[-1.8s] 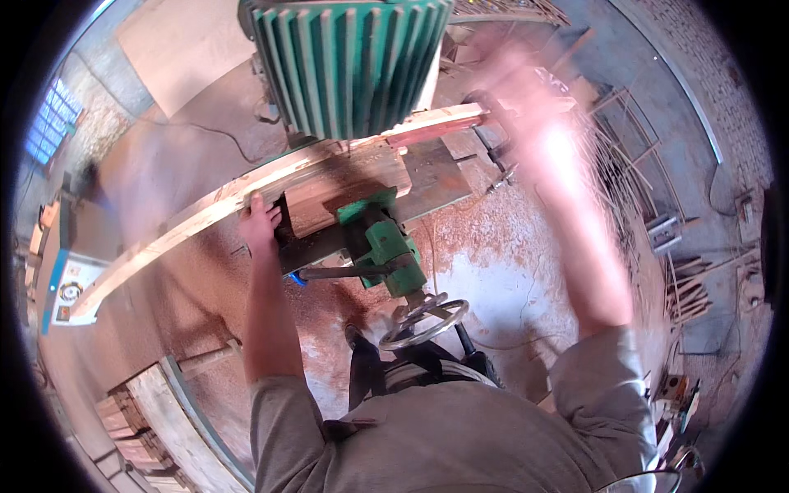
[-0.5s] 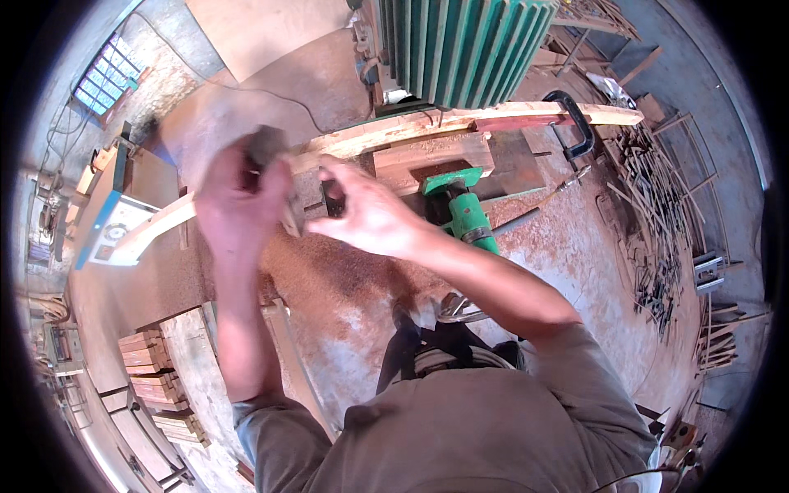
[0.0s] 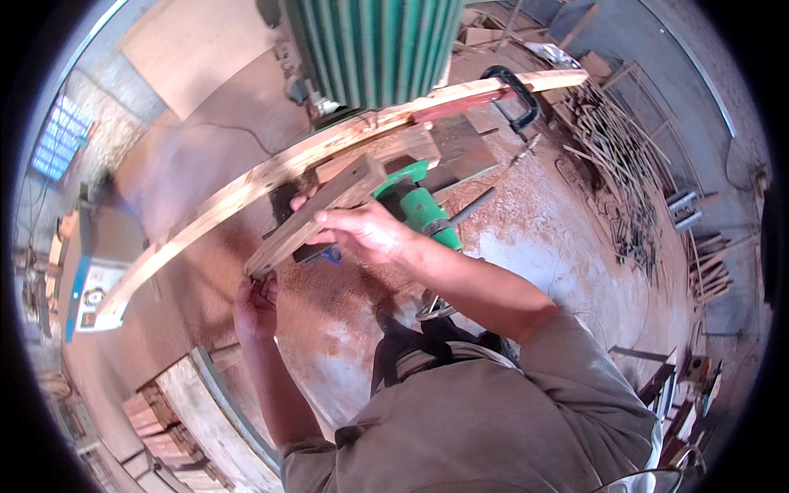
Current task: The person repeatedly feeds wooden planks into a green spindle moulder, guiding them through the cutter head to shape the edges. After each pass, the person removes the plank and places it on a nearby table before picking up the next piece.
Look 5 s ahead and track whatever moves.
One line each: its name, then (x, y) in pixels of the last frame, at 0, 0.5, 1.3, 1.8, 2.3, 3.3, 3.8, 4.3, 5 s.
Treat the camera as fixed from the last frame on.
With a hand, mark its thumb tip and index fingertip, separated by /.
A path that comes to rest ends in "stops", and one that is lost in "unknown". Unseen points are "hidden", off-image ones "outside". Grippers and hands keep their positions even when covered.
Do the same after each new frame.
dark brown wooden plank: (314, 214) (276, 179) (317, 162) (336, 156) (336, 154) (335, 147) (332, 154) stops
metal clamp lever: (472, 206) (472, 206) (472, 206) (472, 206) (456, 206) (365, 247) stops
green feed lever with white grip: hidden hidden hidden hidden hidden hidden hidden (687, 111) (627, 190)
left hand: (240, 277)/(255, 267) (207, 225)/(212, 216) (250, 197)/(252, 195) (271, 184)/(271, 183) stops
right hand: (320, 213)/(308, 192) (413, 230)/(396, 219) (505, 225)/(492, 223) (509, 211)/(501, 210) (476, 154)/(460, 162) unknown

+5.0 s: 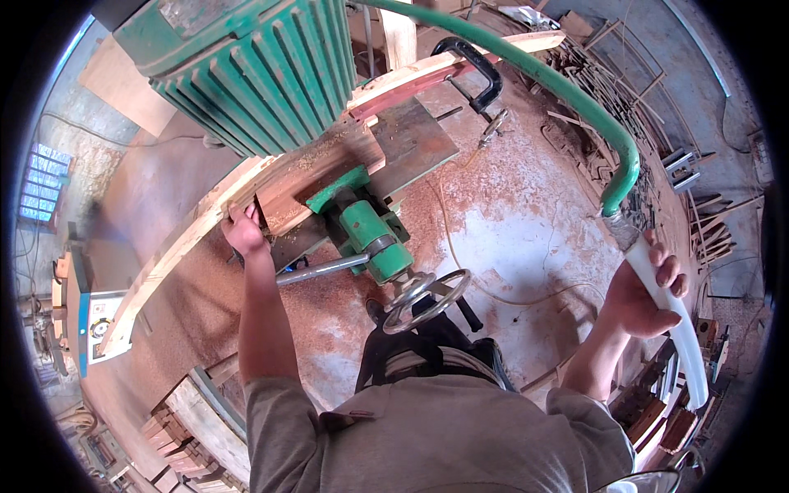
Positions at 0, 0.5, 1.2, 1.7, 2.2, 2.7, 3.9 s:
dark brown wooden plank: (284, 169) (283, 164) (272, 165) (251, 175) (189, 240) (201, 446) outside
metal clamp lever: (322, 269) (322, 269) (322, 269) (438, 208) (416, 217) stops
green feed lever with white grip: (620, 185) (603, 188) hidden hidden hidden hidden hidden
left hand: (231, 204)/(233, 205) (231, 202)/(235, 202) (240, 200)/(242, 200) (242, 202)/(248, 200) (152, 274)/(155, 266) (178, 396)/(177, 383) (242, 489)/(247, 487)
right hand: (675, 328)/(675, 296) (655, 308)/(658, 281) (305, 223)/(300, 192) (462, 168)/(463, 166) (506, 190)/(503, 181) (310, 348)/(282, 315) (313, 387)/(312, 376)

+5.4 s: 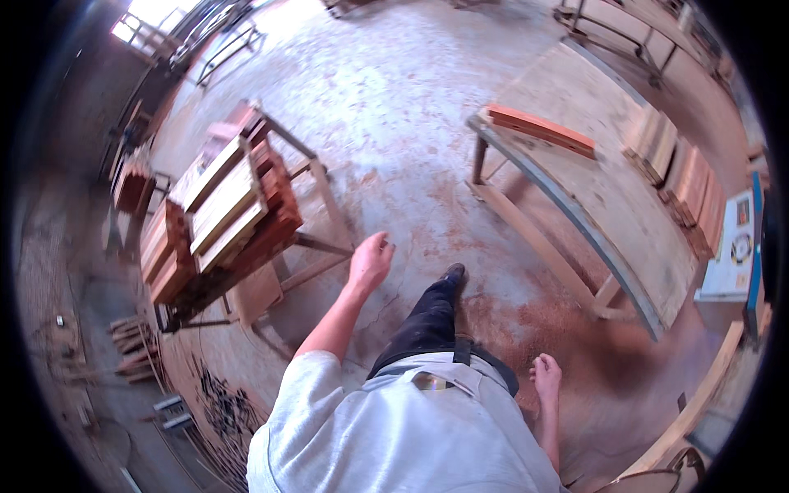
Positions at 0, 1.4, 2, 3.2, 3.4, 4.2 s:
pale yellow wooden plank: (216, 174) (460, 269) (529, 468) outside outside outside
left hand: (390, 246)/(385, 235) (449, 266)/(466, 256) (555, 374)/(563, 372) (628, 460)/(623, 465) (622, 472)/(618, 476) outside/(579, 492)
right hand: (537, 360)/(538, 356) (488, 314)/(497, 293) (516, 491)/(528, 482) outside outside outside

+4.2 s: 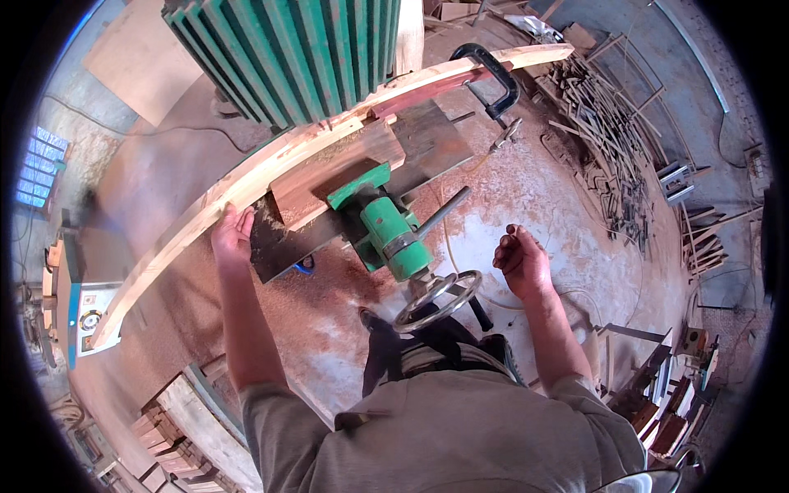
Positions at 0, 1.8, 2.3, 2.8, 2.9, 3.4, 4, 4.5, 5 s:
green feed lever with white grip: hidden hidden hidden (719, 116) (713, 125) (645, 184) (650, 180) hidden hidden
left hand: (227, 206)/(232, 203) (240, 194)/(249, 193) (238, 196)/(248, 193) (236, 194)/(248, 193) (236, 194)/(248, 193) (235, 195)/(247, 193) (237, 194)/(248, 191) (244, 194)/(248, 193) (244, 194)/(250, 193)

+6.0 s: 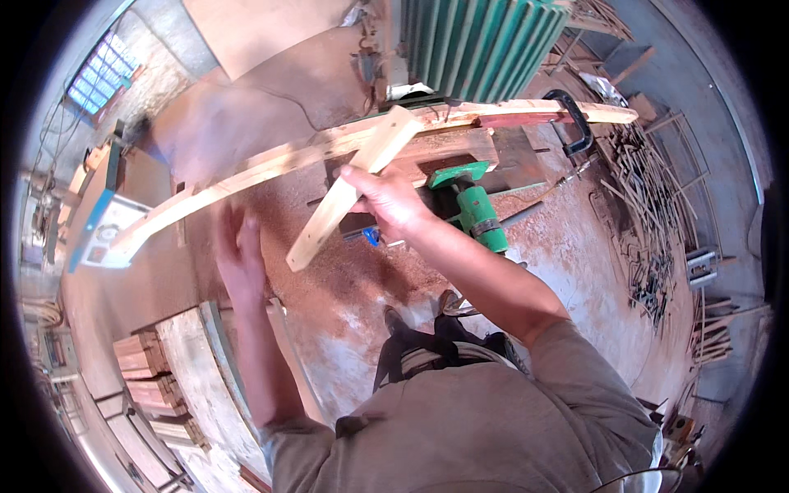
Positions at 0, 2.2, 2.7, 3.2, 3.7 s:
pale yellow wooden plank: (353, 187) (403, 134) stops
metal clamp lever: (521, 214) (432, 235) (418, 237) stops
green feed lever with white grip: hidden hidden outside (632, 34) (725, 145)
left hand: (260, 220)/(238, 207) (341, 155)/(344, 156) (341, 152)/(335, 153) stops
right hand: (340, 174)/(340, 171) (371, 227)/(386, 237) unknown

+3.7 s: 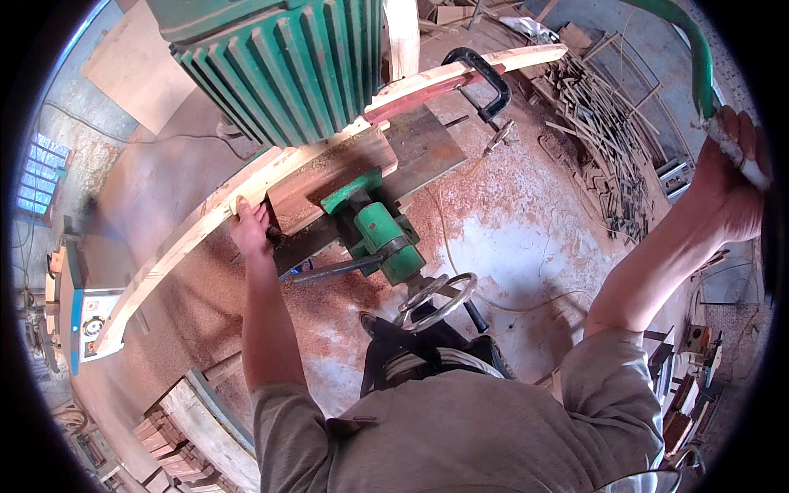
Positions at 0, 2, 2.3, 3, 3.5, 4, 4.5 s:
pale yellow wooden plank: (298, 157) (293, 161) (296, 159) (181, 265) (245, 427) outside outside
metal clamp lever: (334, 269) hidden (429, 218) (423, 227) hidden hidden hidden
left hand: (241, 197)/(246, 202) (247, 198)/(252, 197) (249, 196)/(255, 197) (140, 307)/(138, 293) (231, 426)/(233, 405) (270, 485)/(268, 480) outside

